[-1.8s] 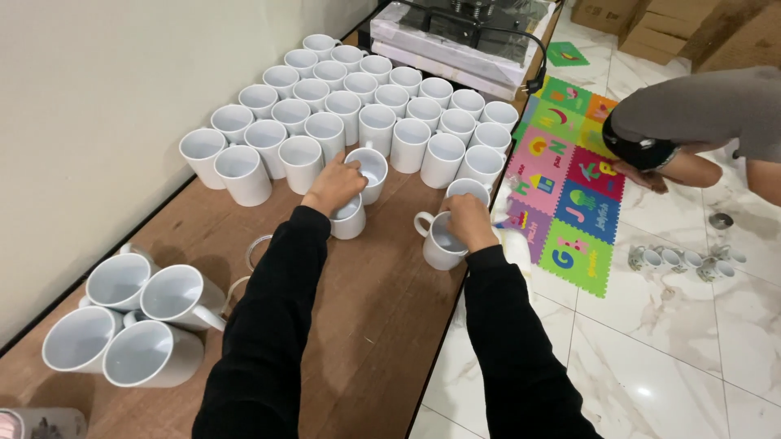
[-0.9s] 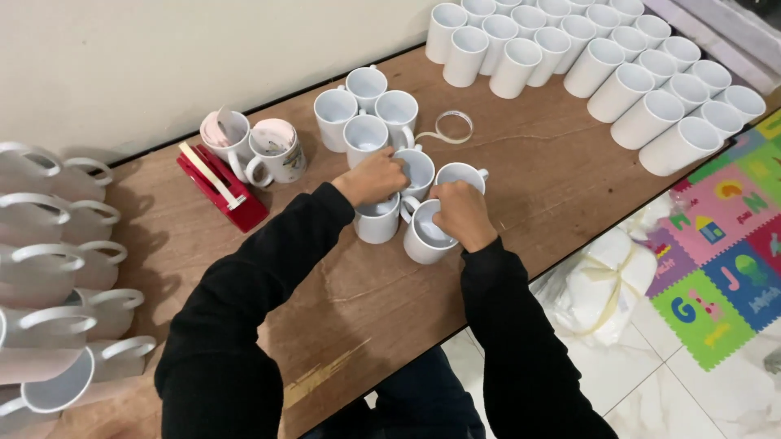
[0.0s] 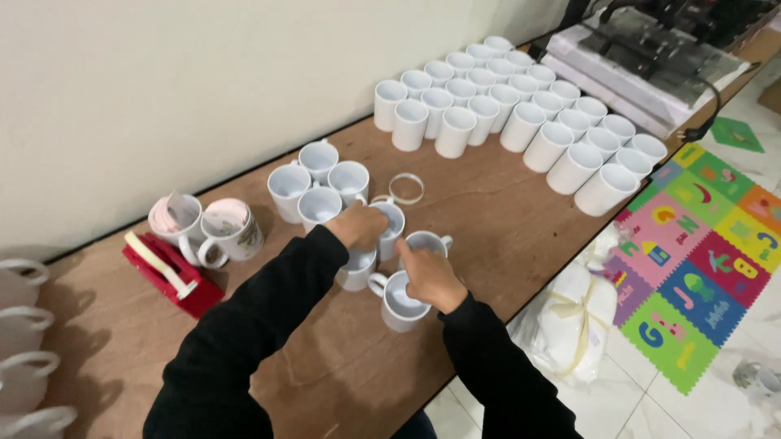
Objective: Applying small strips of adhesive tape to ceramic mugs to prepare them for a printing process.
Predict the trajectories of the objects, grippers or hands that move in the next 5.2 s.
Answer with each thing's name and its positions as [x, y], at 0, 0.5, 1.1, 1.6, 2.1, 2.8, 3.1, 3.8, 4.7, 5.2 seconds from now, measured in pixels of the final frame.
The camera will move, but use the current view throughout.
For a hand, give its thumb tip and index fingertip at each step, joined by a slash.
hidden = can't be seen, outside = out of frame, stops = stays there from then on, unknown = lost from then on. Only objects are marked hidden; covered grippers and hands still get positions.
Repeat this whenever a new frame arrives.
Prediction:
white ceramic mug: [355, 270] hidden hidden [358, 255] [358, 255] [358, 255] [358, 255] [358, 255] [332, 295] [321, 291]
pair of white ceramic mugs: [400, 98] [405, 89] [400, 93] [392, 120] [396, 159] stops
three white ceramic mugs: [434, 122] [435, 117] [433, 127] [436, 143] [448, 174] [484, 199] [485, 204] [461, 205] [447, 202] [447, 202]
thin tape ring with loose strip: [406, 188] [406, 188] [406, 188] [406, 188] [406, 188] hidden hidden [502, 77] hidden hidden
left hand: [373, 241]/[374, 235] [400, 102]/[413, 94] [403, 97]/[414, 93] [389, 117]/[393, 111] [395, 162]/[396, 155] [428, 209]/[433, 208] [431, 206]/[431, 212] [490, 59]/[470, 52] [302, 316]/[294, 295] [262, 360]/[243, 335]
right hand: [416, 281]/[402, 253] [432, 115]/[445, 104] [422, 117]/[433, 116] [429, 127]/[437, 125] [440, 167]/[442, 161] [473, 193]/[470, 191] [475, 201]/[472, 195] [441, 200]/[442, 193] [311, 302]/[304, 278] [324, 308]/[329, 295]

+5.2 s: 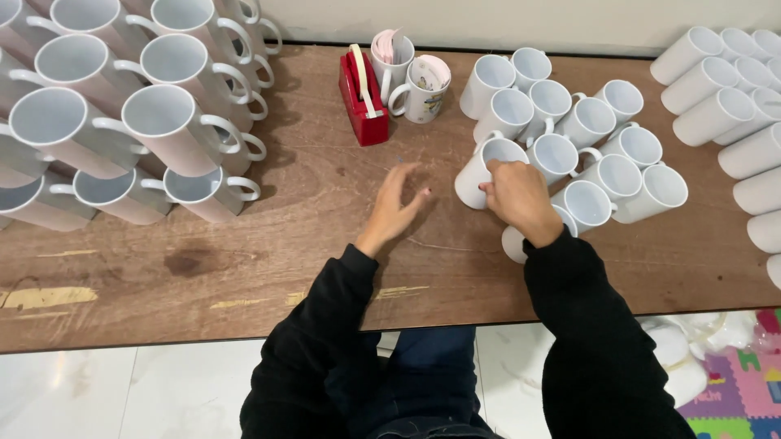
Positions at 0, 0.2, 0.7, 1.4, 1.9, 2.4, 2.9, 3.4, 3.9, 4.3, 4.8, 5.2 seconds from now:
white ceramic mug: [484, 174] [445, 206] [373, 197] [378, 197] [379, 194] [368, 197] [384, 196] stops
pale pink transfer paper: hidden hidden hidden hidden [429, 65] [369, 171] [377, 179] [375, 184] stops
left hand: [426, 191]/[420, 164] [441, 234]/[438, 176] [367, 194]/[363, 183] [363, 191]/[369, 191] [364, 189]/[372, 190] [349, 176]/[370, 183] [366, 181]/[370, 180] [376, 197]/[371, 167] [376, 204]/[370, 170] stops
right hand: [486, 185]/[495, 179] [462, 210]/[446, 198] [387, 239]/[383, 178] [413, 121]/[425, 108] [436, 76]/[440, 74] [364, 191]/[360, 189] [386, 186]/[386, 159] [385, 204]/[391, 167] [388, 213]/[393, 169] [403, 205]/[391, 165] [406, 193]/[395, 156] [406, 190]/[394, 156]

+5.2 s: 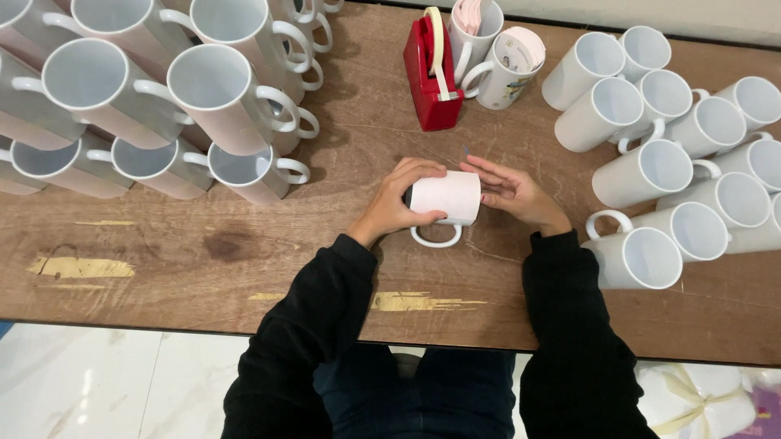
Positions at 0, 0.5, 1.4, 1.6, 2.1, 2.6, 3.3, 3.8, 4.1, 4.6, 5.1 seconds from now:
white ceramic mug: [444, 200] [446, 192] [442, 186] [444, 190] [443, 200] [442, 201] [442, 194] [444, 180] [443, 182] [442, 178] [427, 167]
pale pink transfer paper: [445, 195] [446, 182] [442, 177] [444, 180] [443, 195] [443, 198] [442, 184] [444, 169] [445, 171] [443, 169] [428, 156]
small strip of tape: hidden hidden [443, 104] [448, 107] [461, 164] [452, 170] hidden hidden hidden hidden hidden
left hand: [448, 218]/[445, 176] [446, 199]/[441, 163] [441, 193]/[437, 158] [444, 196]/[440, 160] [446, 218]/[442, 177] [445, 218]/[444, 177] [443, 205]/[440, 165] [436, 178]/[409, 152] [439, 180]/[437, 178] [439, 180]/[437, 179] [423, 166]/[422, 166]
right hand: [479, 200]/[469, 156] [483, 145]/[484, 118] [443, 106]/[445, 109] [448, 104]/[449, 108] [470, 164]/[464, 165] [452, 177]/[458, 169] [450, 213]/[452, 193] [456, 200]/[459, 158] [459, 202]/[459, 157] [460, 200]/[475, 150] [457, 90]/[456, 85]

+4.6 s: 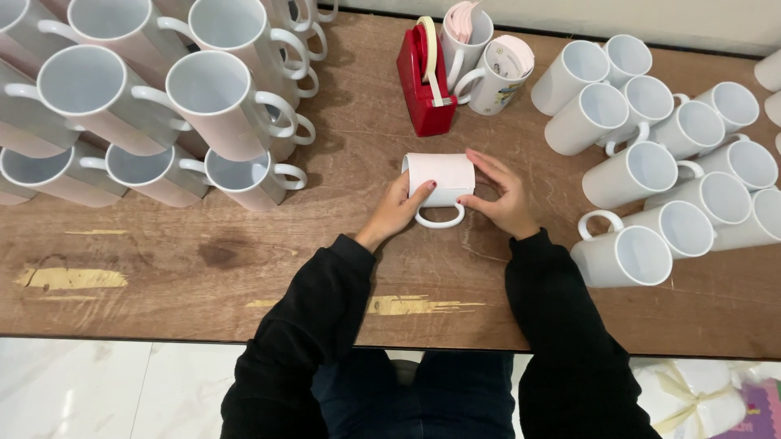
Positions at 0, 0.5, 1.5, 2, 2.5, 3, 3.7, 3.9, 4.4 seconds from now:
white ceramic mug: [439, 180] [425, 171] [425, 174] [426, 173] [425, 174] [424, 174] [425, 174] [426, 174] [375, 147]
pale pink transfer paper: [439, 171] [425, 159] [423, 162] [424, 163] [422, 165] [420, 163] [421, 165] [422, 169] hidden
small strip of tape: hidden [438, 98] [459, 132] [472, 162] [446, 178] hidden hidden hidden hidden
left hand: [437, 182]/[434, 182] [420, 168]/[419, 168] [418, 170]/[419, 168] [419, 176]/[416, 174] [419, 176]/[416, 175] [420, 177]/[418, 176] [417, 176]/[417, 174] [418, 176]/[419, 177] [408, 159]/[397, 165]
right hand: [457, 202]/[470, 153] [451, 95]/[450, 90] [457, 132]/[457, 130] [474, 157]/[469, 154] [446, 172]/[451, 174] [431, 172]/[440, 180] [419, 181]/[427, 149] [420, 200]/[429, 138] [403, 206]/[404, 203]

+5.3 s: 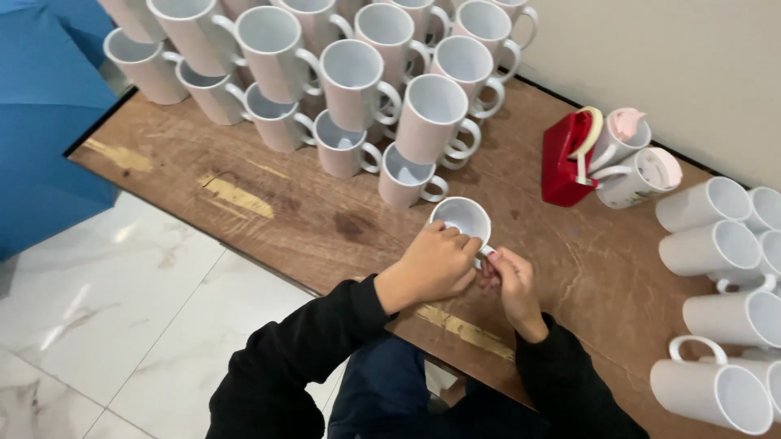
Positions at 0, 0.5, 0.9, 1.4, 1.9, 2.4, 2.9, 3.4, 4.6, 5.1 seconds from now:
white ceramic mug: [460, 227] [214, 176] [115, 105] [114, 88] [131, 105] stops
white ceramic mug: [708, 248] [708, 248] [708, 248] [708, 248] [708, 248] [708, 248] [708, 248] [722, 249] [573, 253] [590, 236]
left hand: [471, 267]/[472, 251] [230, 205]/[224, 193] [122, 129]/[127, 114] [128, 119]/[124, 97] [246, 129]/[244, 103] [531, 202]/[549, 197] [666, 221]/[682, 210] [704, 257]/[714, 258] [564, 262]/[562, 254] [611, 255]/[613, 240]
right hand: [493, 253]/[489, 271] [252, 188]/[260, 209] [141, 114]/[154, 135] [150, 106]/[147, 100] [254, 148]/[239, 114] [527, 225]/[540, 196] [641, 236]/[644, 229] [635, 268]/[646, 260] [549, 280]/[603, 246] [623, 249]/[576, 235]

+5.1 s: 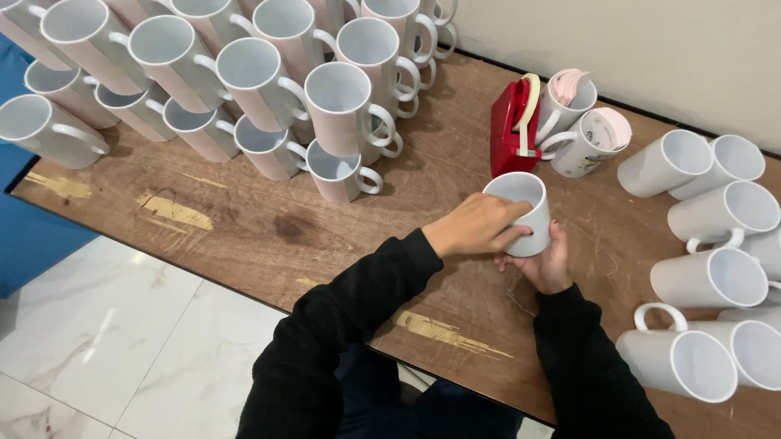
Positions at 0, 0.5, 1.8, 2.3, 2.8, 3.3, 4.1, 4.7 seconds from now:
white ceramic mug: [49, 132] [49, 132] [49, 132] [49, 132] [46, 124] [96, 155] [478, 251] [518, 230]
white ceramic mug: [519, 212] [550, 221] [535, 224] [535, 224] [535, 224] [535, 224] [545, 220] [627, 218]
left hand: [526, 231]/[530, 214] [545, 250]/[541, 240] [384, 227]/[387, 214] [68, 178]/[51, 154] [44, 137]/outside [106, 175]/[68, 154] [483, 250]/[477, 248] [516, 223]/[517, 224]
right hand: [557, 222]/[513, 212] [529, 256]/[574, 220] [373, 248]/[381, 223] [94, 204]/[69, 172] [61, 136]/[40, 102] [121, 157]/[96, 137] [528, 248]/[540, 234] [607, 227]/[623, 219]

